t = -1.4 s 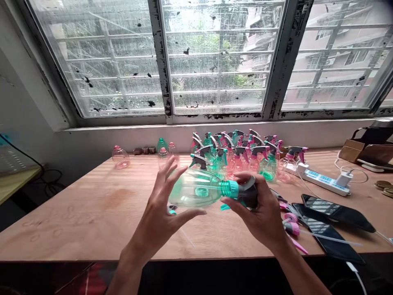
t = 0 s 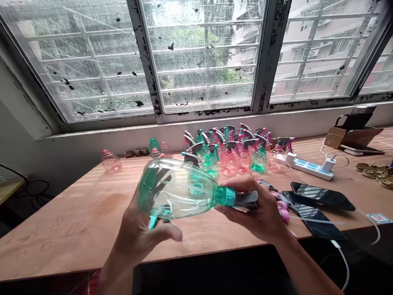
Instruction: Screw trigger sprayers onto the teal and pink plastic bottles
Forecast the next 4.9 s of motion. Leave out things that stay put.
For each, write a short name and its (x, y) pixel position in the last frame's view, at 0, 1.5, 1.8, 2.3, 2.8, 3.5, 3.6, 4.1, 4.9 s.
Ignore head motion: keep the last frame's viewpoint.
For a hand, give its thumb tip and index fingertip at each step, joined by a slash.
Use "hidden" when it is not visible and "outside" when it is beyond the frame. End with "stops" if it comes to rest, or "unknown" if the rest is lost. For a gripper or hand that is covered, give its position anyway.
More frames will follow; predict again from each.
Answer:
teal plastic bottle: (178, 189) (182, 196) (184, 196) (186, 198) (185, 199) (181, 203) (179, 200) (183, 201) (182, 203)
teal and grey trigger sprayer: (241, 199) (248, 199) (252, 197) (253, 197) (252, 196) (256, 202) (253, 201) (254, 204) (256, 205)
left hand: (181, 217)/(167, 171) (178, 210)/(154, 162) (184, 222)/(175, 176) (186, 227)/(165, 164) (186, 228)/(162, 164) (181, 230)/(147, 164) (178, 224)/(142, 163) (169, 231)/(140, 170) (178, 240)/(166, 169)
right hand: (213, 210)/(221, 192) (218, 212)/(223, 194) (221, 214)/(226, 193) (223, 214)/(229, 192) (221, 211)/(228, 191) (223, 220)/(228, 195) (222, 218)/(227, 195) stops

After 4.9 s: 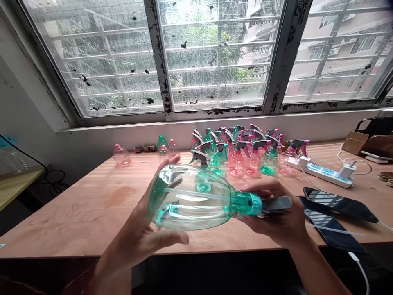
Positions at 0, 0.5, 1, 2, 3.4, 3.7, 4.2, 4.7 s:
teal plastic bottle: (193, 197) (193, 196) (192, 191) (189, 191) (190, 193) (190, 189) (189, 187) (190, 193)
teal and grey trigger sprayer: (270, 205) (267, 204) (267, 203) (262, 201) (262, 198) stops
left hand: (188, 233)/(178, 163) (191, 229)/(179, 165) (197, 220)/(178, 157) (185, 225)/(172, 160) (193, 228)/(173, 160) (193, 221)/(156, 155) (192, 223)/(156, 155) (193, 224)/(162, 155)
right hand: (229, 218)/(240, 196) (228, 217)/(240, 195) (229, 216)/(239, 194) (227, 213)/(237, 193) (229, 211)/(236, 192) stops

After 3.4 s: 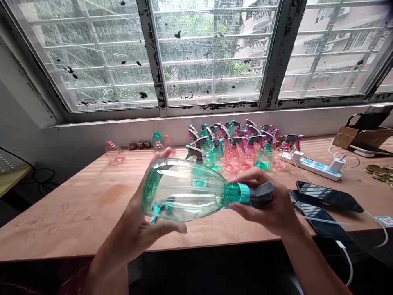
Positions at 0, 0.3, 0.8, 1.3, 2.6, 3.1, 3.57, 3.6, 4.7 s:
teal plastic bottle: (184, 190) (185, 185) (183, 184) (184, 189) (188, 182) (185, 186) stops
left hand: (187, 225)/(166, 156) (188, 218)/(147, 150) (187, 220)/(148, 151) (188, 221)/(154, 151) (191, 206)/(180, 163) (190, 214)/(163, 152) (188, 228)/(157, 152) (186, 229)/(159, 151) (182, 219)/(156, 153)

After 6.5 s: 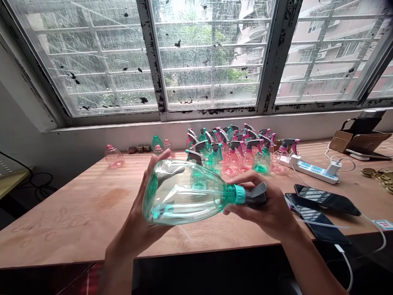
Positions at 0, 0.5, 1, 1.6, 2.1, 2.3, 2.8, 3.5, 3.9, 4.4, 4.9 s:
teal plastic bottle: (185, 193) (186, 201) (188, 195) (187, 189) (188, 195) (187, 196) (188, 195) (188, 192) (188, 194) (189, 196) (187, 202)
teal and grey trigger sprayer: (252, 194) (258, 198) (258, 195) (255, 194) (255, 193) (254, 195) (256, 193) (256, 193) (257, 193) (260, 193) (257, 195)
left hand: (186, 212)/(155, 156) (193, 244)/(152, 157) (190, 223)/(159, 158) (185, 216)/(150, 160) (179, 214)/(152, 162) (189, 236)/(161, 157) (188, 226)/(170, 160) (180, 217)/(147, 161) (177, 215)/(147, 166) (182, 225)/(152, 162) (183, 245)/(153, 163)

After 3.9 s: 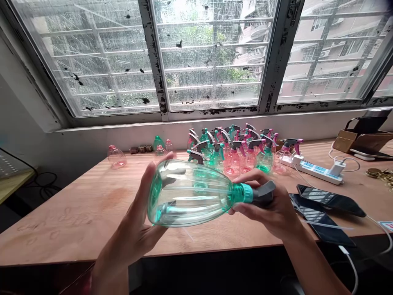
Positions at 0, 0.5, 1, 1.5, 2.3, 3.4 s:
teal plastic bottle: (190, 193) (191, 196) (189, 201) (189, 199) (193, 197) (189, 178)
teal and grey trigger sprayer: (260, 193) (262, 193) (259, 195) (257, 196) (259, 192) (241, 194)
left hand: (179, 215)/(150, 165) (184, 225)/(155, 161) (185, 245)/(156, 163) (180, 240)/(160, 162) (175, 217)/(154, 167) (176, 195)/(162, 156)
right hand: (231, 209)/(233, 188) (233, 210)/(235, 188) (229, 210)/(232, 189) (225, 211)/(232, 190) (232, 205)/(232, 190) (225, 185)/(229, 190)

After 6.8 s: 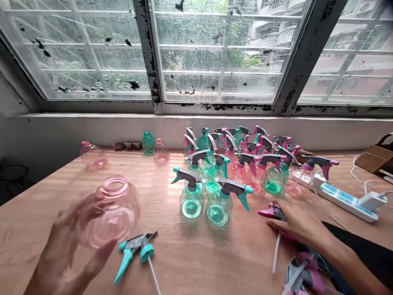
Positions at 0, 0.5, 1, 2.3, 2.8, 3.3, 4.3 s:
pink and grey trigger sprayer: (274, 213) (307, 229) outside hidden hidden hidden hidden

